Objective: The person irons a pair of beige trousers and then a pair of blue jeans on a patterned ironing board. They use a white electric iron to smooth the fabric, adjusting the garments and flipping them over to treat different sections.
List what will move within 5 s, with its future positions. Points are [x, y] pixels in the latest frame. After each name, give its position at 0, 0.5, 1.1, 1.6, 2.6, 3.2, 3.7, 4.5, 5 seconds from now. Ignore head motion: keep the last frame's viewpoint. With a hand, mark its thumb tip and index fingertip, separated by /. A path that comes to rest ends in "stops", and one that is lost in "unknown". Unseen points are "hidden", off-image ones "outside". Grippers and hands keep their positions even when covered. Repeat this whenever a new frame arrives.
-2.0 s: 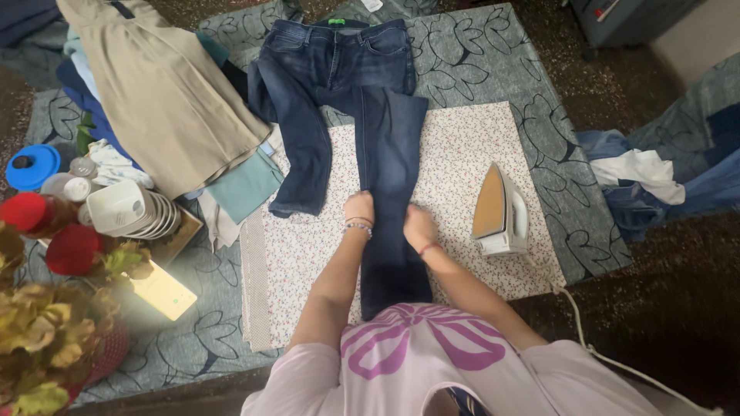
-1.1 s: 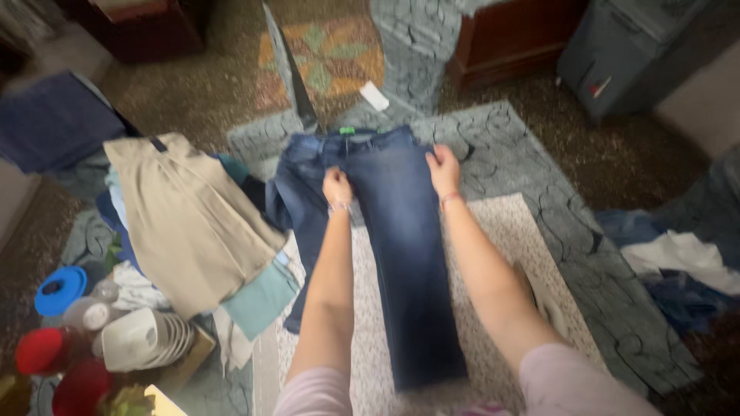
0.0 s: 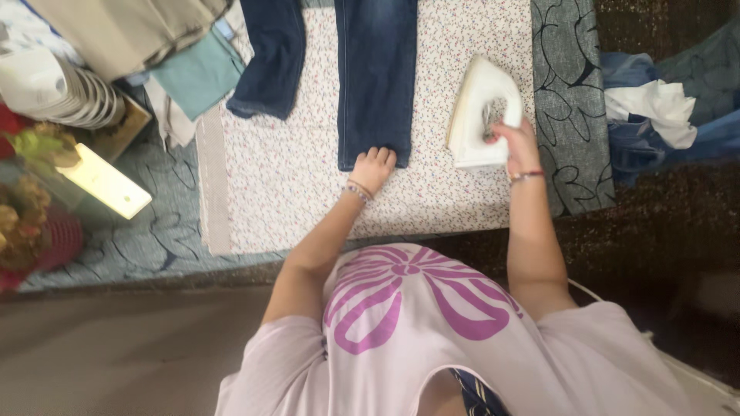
blue jeans: [372, 64] [380, 59] [393, 61] [396, 80] [377, 84] [390, 58] [384, 43] [383, 26] [390, 57]
white electric iron: [483, 116] [396, 143] [383, 148] [389, 179] [386, 174] [410, 144] [393, 93] [384, 79] [385, 160]
left hand: [389, 168]/[393, 154] [374, 194]/[353, 180] [376, 203]/[369, 196] [369, 211]/[352, 208] [338, 198]/[326, 193] [400, 191]/[406, 185] [400, 202]/[416, 171] [405, 209]/[419, 179] [390, 231]/[399, 215]
right hand: [492, 127]/[497, 116] [408, 138]/[415, 124] [406, 150]/[405, 137] [415, 177]/[405, 164] [414, 165]/[406, 158] [436, 136]/[426, 126] [421, 97]/[416, 84] [405, 77]/[400, 71] [407, 158]/[396, 142]

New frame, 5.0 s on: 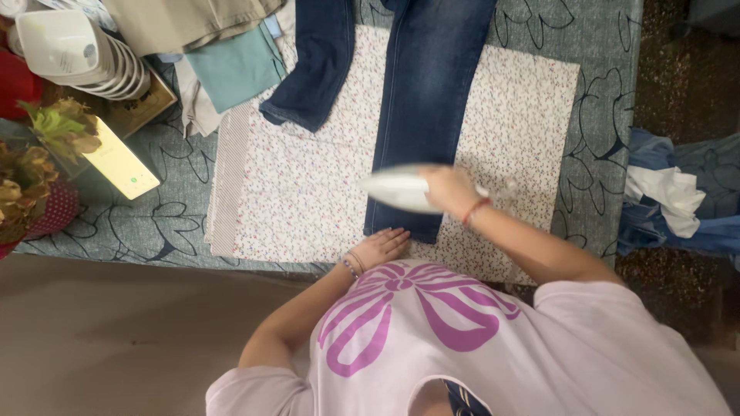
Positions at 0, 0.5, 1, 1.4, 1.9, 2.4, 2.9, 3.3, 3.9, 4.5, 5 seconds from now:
blue jeans: [425, 81] [417, 96] [423, 83] [407, 90] [401, 91] [414, 101] [430, 72] [418, 6] [411, 27] [402, 33] [387, 12]
white electric iron: [410, 188] [401, 215] [418, 190] [464, 126] [519, 132] [514, 111] stops
left hand: [397, 253]/[409, 239] [334, 219]/[337, 205] [391, 212]/[393, 198] [377, 210]/[362, 204] [374, 214]/[371, 209] [407, 228]/[407, 218] [343, 183]/[342, 178] [284, 128]/[288, 127] [330, 142]/[321, 109] [330, 200]/[321, 188] [317, 124]/[305, 113]
right hand: [427, 185]/[419, 167] [424, 201]/[412, 191] [438, 183]/[433, 172] [477, 123]/[478, 114] [498, 127]/[521, 110] [451, 194]/[459, 176] [395, 174]/[404, 152] [294, 98]/[291, 73] [397, 127]/[385, 115] [396, 182]/[388, 170] [357, 131]/[366, 123]

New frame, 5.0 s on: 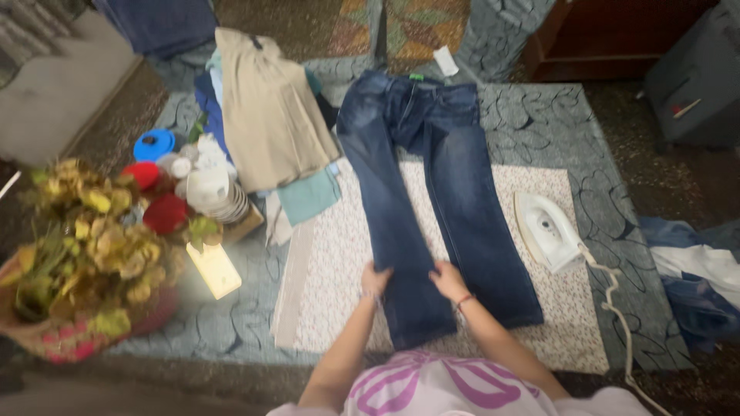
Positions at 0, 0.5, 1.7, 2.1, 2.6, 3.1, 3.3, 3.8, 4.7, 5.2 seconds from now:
blue jeans: [439, 185] [447, 193] [451, 238] [401, 232] [396, 209] [404, 209] stops
white electric iron: [548, 232] [548, 232] [534, 246] [421, 264] [397, 243] [396, 243] [402, 264] [448, 306] stops
left hand: [392, 267]/[382, 258] [368, 188]/[380, 197] [429, 353]/[424, 325] [436, 370]/[442, 348] [428, 377]/[438, 361] [394, 318]/[391, 300] [404, 293]/[399, 273] [611, 293]/[626, 262] unknown
right hand: [425, 271]/[432, 264] [412, 211]/[417, 212] [554, 254]/[564, 246] [445, 280]/[446, 262] [413, 242]/[413, 235] [413, 246]/[414, 239] [417, 266]/[421, 259] [613, 294]/[646, 281] unknown

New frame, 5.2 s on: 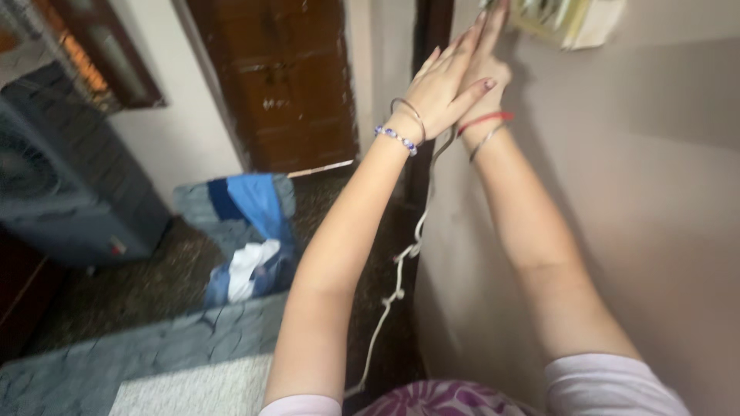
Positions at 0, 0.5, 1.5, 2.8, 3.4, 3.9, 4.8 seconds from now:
left hand: [485, 85]/[469, 27] [321, 303]/[267, 250] outside outside outside outside outside
right hand: [453, 63]/[473, 37] [278, 298]/[264, 252] outside outside outside outside outside

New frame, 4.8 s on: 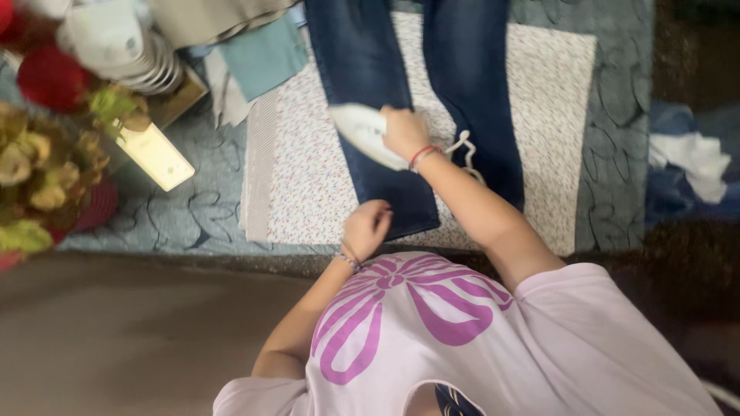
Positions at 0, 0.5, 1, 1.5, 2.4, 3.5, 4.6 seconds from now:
blue jeans: [387, 75] [388, 78] [423, 67] [432, 103] [412, 102] [401, 47] [406, 65]
white electric iron: [370, 134] [552, 113] [567, 137] [567, 137] [567, 137] [459, 145] [448, 151]
left hand: [387, 214]/[385, 208] [443, 172]/[435, 167] [440, 148]/[428, 149] [453, 245]/[457, 243] [415, 145]/[406, 148] [417, 104]/[407, 99] [385, 122]/[384, 122]
right hand: [388, 132]/[385, 122] [544, 121]/[563, 118] [491, 149]/[508, 139] [521, 233]/[528, 224] [521, 165]/[534, 150] [460, 126]/[474, 119] [462, 136]/[456, 125]

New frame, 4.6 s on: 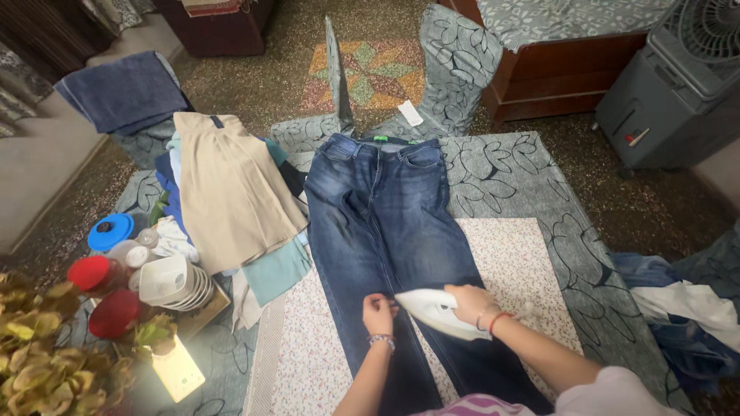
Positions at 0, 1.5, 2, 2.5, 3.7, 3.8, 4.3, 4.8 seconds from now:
blue jeans: [393, 248] [393, 253] [373, 262] [367, 254] [344, 266] stops
white electric iron: [442, 313] [488, 276] [391, 309] [371, 277] [343, 297] [355, 327] [349, 317] [358, 282]
left hand: [385, 296]/[384, 295] [445, 325]/[435, 300] [349, 347]/[333, 350] [349, 351]/[345, 362] [325, 342]/[338, 349] [324, 345]/[337, 351] [331, 348]/[343, 353] [336, 351]/[344, 353]
right hand: [452, 298]/[444, 289] [496, 273]/[499, 263] [394, 301]/[408, 291] [364, 268]/[378, 263] [344, 291]/[344, 275] [357, 317]/[353, 298] [353, 312]/[351, 296] [362, 279]/[366, 265]

